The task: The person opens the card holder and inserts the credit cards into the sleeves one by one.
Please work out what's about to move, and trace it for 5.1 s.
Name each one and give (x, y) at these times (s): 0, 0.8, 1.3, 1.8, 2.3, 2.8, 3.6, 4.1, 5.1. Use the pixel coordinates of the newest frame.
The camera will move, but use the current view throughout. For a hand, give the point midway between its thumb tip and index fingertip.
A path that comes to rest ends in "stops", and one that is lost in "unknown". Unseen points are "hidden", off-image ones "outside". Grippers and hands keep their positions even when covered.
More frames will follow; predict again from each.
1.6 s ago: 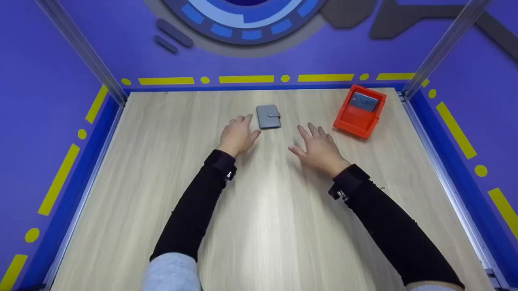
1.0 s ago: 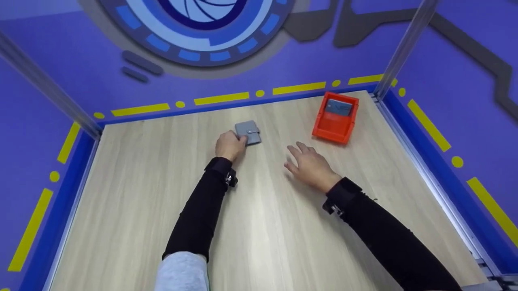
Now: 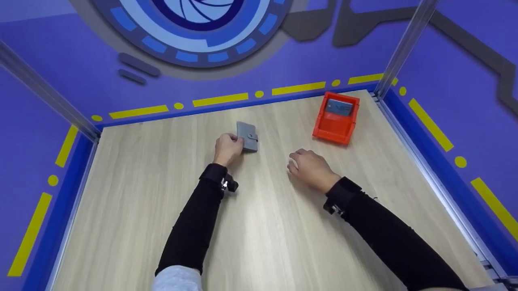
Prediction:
grey card holder: (248, 137) (249, 147) (254, 158) (256, 157) (255, 160) (255, 160) (251, 158) (253, 161) (257, 167)
left hand: (243, 143) (246, 156) (252, 169) (256, 169) (256, 171) (254, 171) (249, 170) (251, 172) (252, 176)
right hand: (293, 164) (269, 158) (264, 165) (269, 166) (269, 168) (266, 166) (273, 163) stops

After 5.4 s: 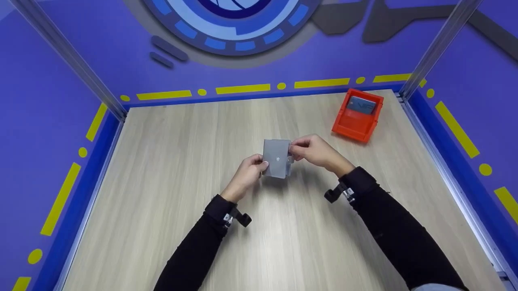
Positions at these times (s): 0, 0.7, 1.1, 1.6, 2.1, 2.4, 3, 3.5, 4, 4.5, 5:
grey card holder: (277, 158) (279, 158) (285, 157) (282, 162) (279, 164) (279, 164) (276, 171) (275, 175) stops
left hand: (271, 167) (270, 161) (269, 162) (269, 163) (268, 166) (265, 166) (256, 170) stops
right hand: (292, 153) (292, 153) (295, 154) (297, 154) (298, 156) (299, 155) (301, 163) (299, 167) (299, 168) (293, 166) (295, 166)

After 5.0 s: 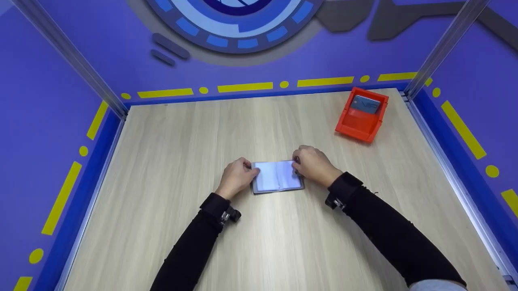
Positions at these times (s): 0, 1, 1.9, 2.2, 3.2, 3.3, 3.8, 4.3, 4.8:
left hand: (257, 171) (259, 171) (258, 179) (255, 183) (261, 183) stops
right hand: (297, 166) (295, 163) (279, 159) (276, 164) (299, 154) (301, 152) (325, 131) (361, 116) (374, 112)

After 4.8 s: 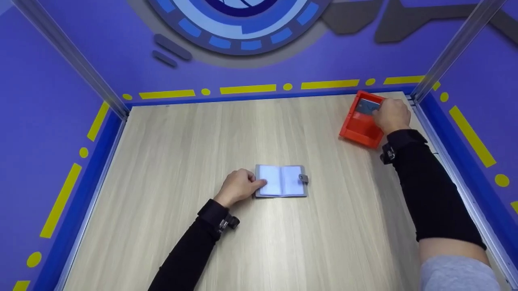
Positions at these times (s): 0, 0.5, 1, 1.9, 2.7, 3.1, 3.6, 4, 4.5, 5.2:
teal credit card: (369, 107) (369, 108) (367, 108) (367, 107) (365, 109) (365, 109) (366, 107) (367, 106) (368, 104) (351, 88)
right hand: (379, 116) (382, 111) (381, 109) (384, 104) (381, 107) (381, 107) (381, 105) (381, 105) (384, 105) (362, 97)

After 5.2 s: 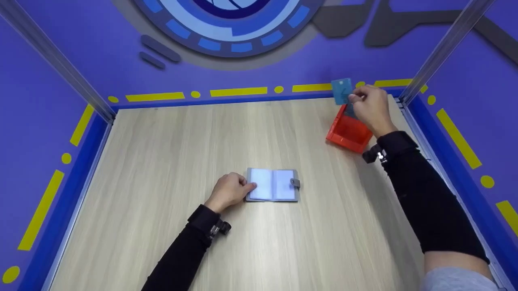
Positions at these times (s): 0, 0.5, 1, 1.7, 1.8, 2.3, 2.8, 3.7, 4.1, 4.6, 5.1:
teal credit card: (342, 91) (297, 129) (279, 172) (278, 181) (278, 181) (276, 182) (272, 183) (266, 184) (264, 183) stops
right hand: (352, 100) (308, 136) (293, 177) (294, 186) (294, 186) (291, 187) (286, 188) (279, 190) (280, 190) (277, 191) (278, 185)

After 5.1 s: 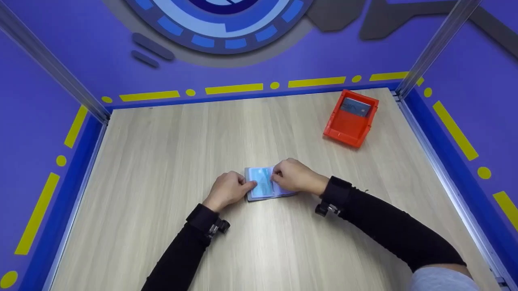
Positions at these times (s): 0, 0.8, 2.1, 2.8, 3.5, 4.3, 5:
right hand: (276, 182) (290, 171) (292, 170) (282, 168) (270, 168) (268, 171) (283, 162)

